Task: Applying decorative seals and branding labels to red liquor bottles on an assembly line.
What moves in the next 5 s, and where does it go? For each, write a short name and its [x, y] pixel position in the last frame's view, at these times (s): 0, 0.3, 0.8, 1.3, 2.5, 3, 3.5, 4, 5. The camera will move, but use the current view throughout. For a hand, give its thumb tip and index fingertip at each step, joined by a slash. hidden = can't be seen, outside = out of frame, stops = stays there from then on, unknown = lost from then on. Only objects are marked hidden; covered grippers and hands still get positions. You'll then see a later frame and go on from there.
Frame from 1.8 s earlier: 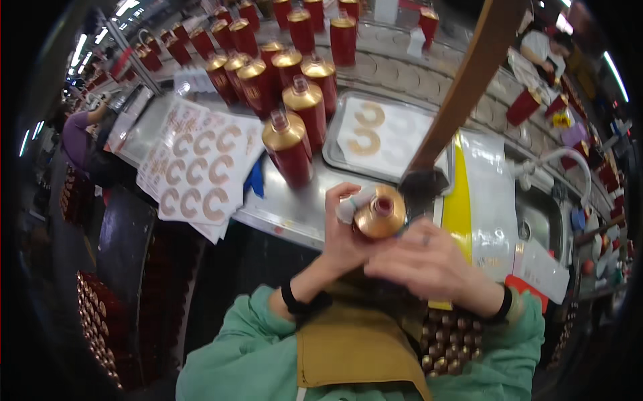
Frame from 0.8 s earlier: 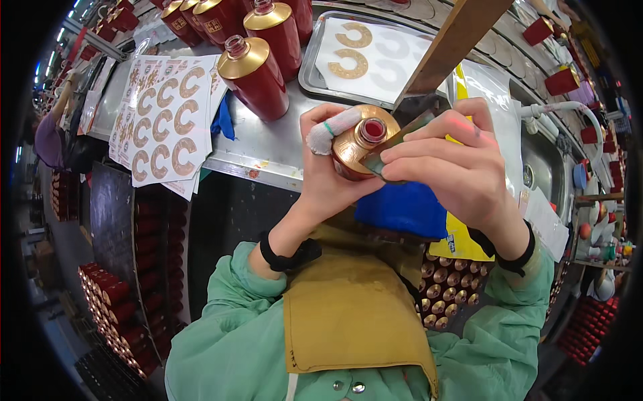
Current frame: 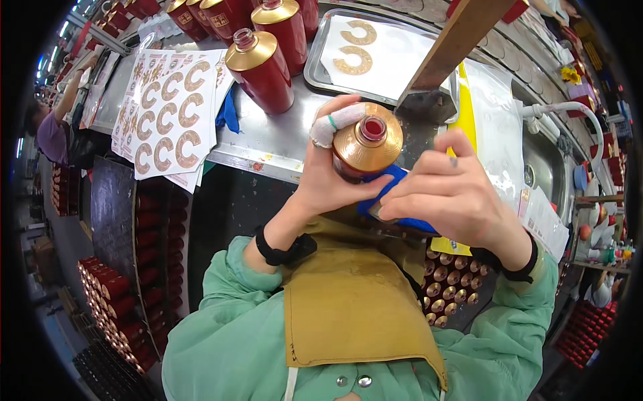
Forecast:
red bottle with gold shoulder: [367, 144] [361, 142] [363, 145] [367, 144] [375, 147] [376, 151] [377, 154] [384, 120] [420, 179]
dark green scraper card: [377, 210] [388, 181] [404, 136] [419, 159] [413, 110] [395, 89] [391, 98] [453, 152] hidden
left hand: [385, 177]/[361, 113] [373, 175]/[358, 110] [378, 182]/[362, 114] [389, 170]/[358, 114] [397, 168]/[359, 121] [391, 177]/[362, 123] [392, 180]/[370, 124] [401, 158]/[368, 83] [440, 166]/[415, 128]
right hand: [406, 198]/[398, 197] [410, 193]/[404, 189] [415, 183]/[409, 181] [425, 147]/[425, 125] [414, 102]/[411, 93] [385, 81]/[379, 79] [386, 88]/[381, 87] [447, 139]/[449, 128] [435, 183]/[448, 157]

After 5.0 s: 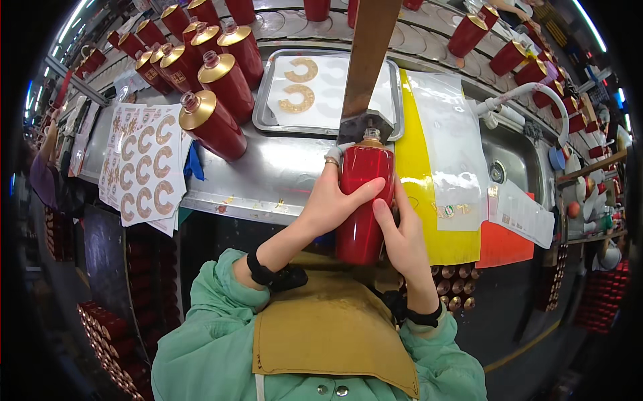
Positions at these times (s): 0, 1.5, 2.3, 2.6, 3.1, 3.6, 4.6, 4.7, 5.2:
red bottle with gold shoulder: [365, 200] [365, 178] [373, 184] [373, 183] [371, 185] [367, 186] [343, 186] stops
dark green scraper card: hidden hidden hidden hidden hidden [496, 333] [379, 282] [322, 249] hidden
white backing paper sheet: [447, 140] [447, 140] [449, 137] [468, 106] [470, 77] [531, 315] hidden hidden hidden
stack of gold brand label sheets: [118, 145] [118, 145] [118, 145] [118, 145] [118, 145] [118, 145] [118, 145] [114, 160] [116, 163]
left hand: [379, 185]/[356, 153] [381, 206]/[347, 149] [373, 197]/[348, 145] [371, 198]/[345, 143] [372, 199]/[343, 142] [363, 182]/[344, 147] [157, 219]/[155, 217] [162, 211]/[161, 203] [155, 210]/[145, 199]
right hand: [377, 202]/[393, 173] [362, 260]/[389, 187] [454, 206]/[455, 205] [489, 108]/[496, 100] [510, 93]/[509, 85] [508, 330]/[512, 330] [479, 232]/[481, 211] [300, 247]/[288, 235] [158, 209]/[147, 192]

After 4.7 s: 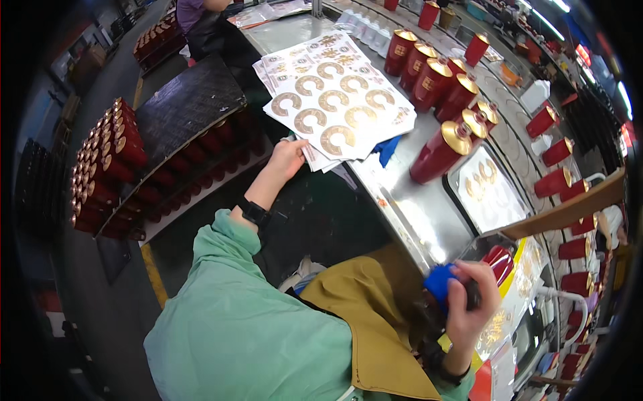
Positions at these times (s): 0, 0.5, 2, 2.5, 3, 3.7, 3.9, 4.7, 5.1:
stack of gold brand label sheets: [299, 60] [307, 66] [310, 146] [312, 151] [314, 152] [207, 189] [192, 215] [550, 345] [546, 354]
sheet of gold C-shaped seals: [335, 103] [336, 96] [355, 90] stops
left hand: [306, 140]/[308, 133] [313, 135]/[308, 117] [241, 80]/[265, 87] [244, 109]/[265, 112] [257, 99]/[259, 97] [127, 189]/[130, 164] [116, 179]/[125, 137] [350, 82]/[402, 84] [406, 121]/[428, 120]
right hand: [455, 283]/[460, 271] [326, 141]/[334, 120] [329, 191]/[302, 173] [327, 208]/[303, 194] [318, 208]/[298, 194] [237, 198]/[203, 167] [241, 239]/[238, 173] [570, 366]/[573, 364] [544, 366]/[546, 365]

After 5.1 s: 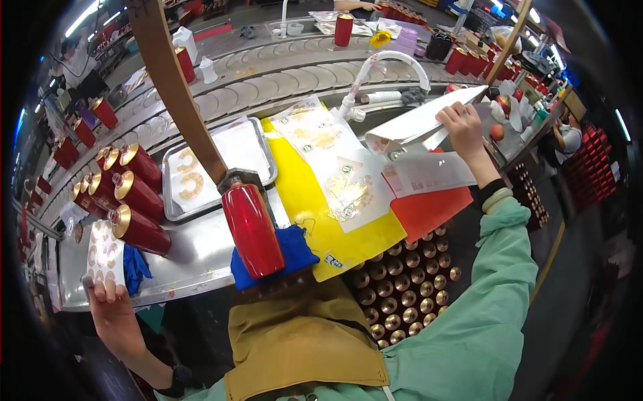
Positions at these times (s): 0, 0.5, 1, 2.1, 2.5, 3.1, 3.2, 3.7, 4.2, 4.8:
stack of gold brand label sheets: [422, 122] [409, 135] [408, 137] [407, 136] [397, 142] [397, 145] [397, 146] [399, 145] [400, 140] [407, 139]
left hand: [90, 293]/[89, 275] [103, 287]/[105, 272] [112, 272]/[117, 269] [122, 271]/[129, 272] [129, 269]/[133, 255] [134, 266]/[137, 251] [134, 266]/[137, 251] [134, 269]/[136, 254] [136, 271]/[138, 256] [157, 263]/[161, 249]
right hand: [443, 122]/[442, 119] [428, 120]/[426, 119] [426, 133]/[421, 127] [397, 128]/[397, 121] [391, 134]/[393, 123] [391, 136]/[395, 132] [389, 140]/[390, 136] [411, 147]/[420, 143] [394, 144]/[403, 141] [352, 164]/[371, 149]

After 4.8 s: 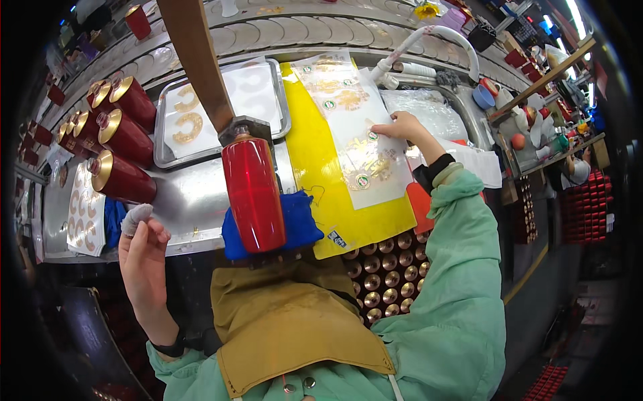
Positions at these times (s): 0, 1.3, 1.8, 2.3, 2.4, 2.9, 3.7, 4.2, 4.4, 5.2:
gold character label decal: [368, 160] [376, 117] [415, 123] hidden hidden hidden [333, 160] [298, 226] [285, 238] [268, 188]
left hand: [138, 226]/[144, 208] [215, 211]/[229, 181] [195, 223]/[201, 197] [164, 210]/[169, 194] unknown
right hand: [371, 132]/[393, 120] [409, 103]/[406, 100] [434, 119]/[438, 119] [398, 117]/[400, 113] [398, 112]/[397, 112] [401, 89]/[403, 88] [356, 149]/[347, 140] [307, 202]/[293, 189] [284, 207]/[267, 193] [264, 144]/[272, 122]

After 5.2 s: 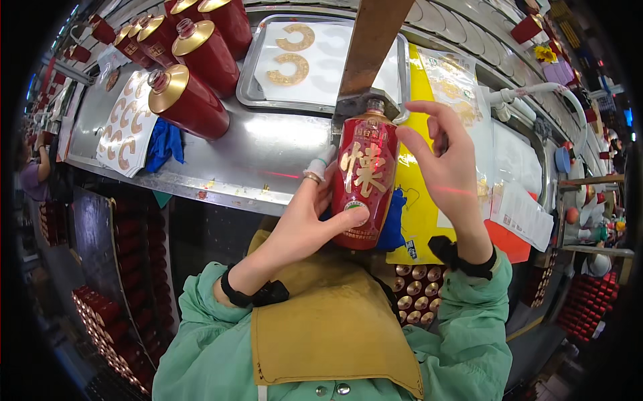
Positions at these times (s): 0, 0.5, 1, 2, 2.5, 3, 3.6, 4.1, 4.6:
dark green scraper card: hidden hidden [410, 177] [409, 177] [408, 188] [407, 184] [430, 201] [369, 267] [369, 266]
left hand: [370, 217]/[337, 150] [375, 226]/[337, 151] [367, 231]/[334, 154] [367, 230]/[334, 155] [342, 201]/[330, 155] [367, 233]/[333, 158] stops
right hand: [394, 132]/[407, 110] [378, 134]/[390, 121] [373, 161]/[393, 131] [372, 159]/[392, 132] [376, 149]/[391, 123] [375, 148]/[391, 121] [442, 199]/[442, 176] [369, 255]/[372, 240] [368, 254]/[372, 239]

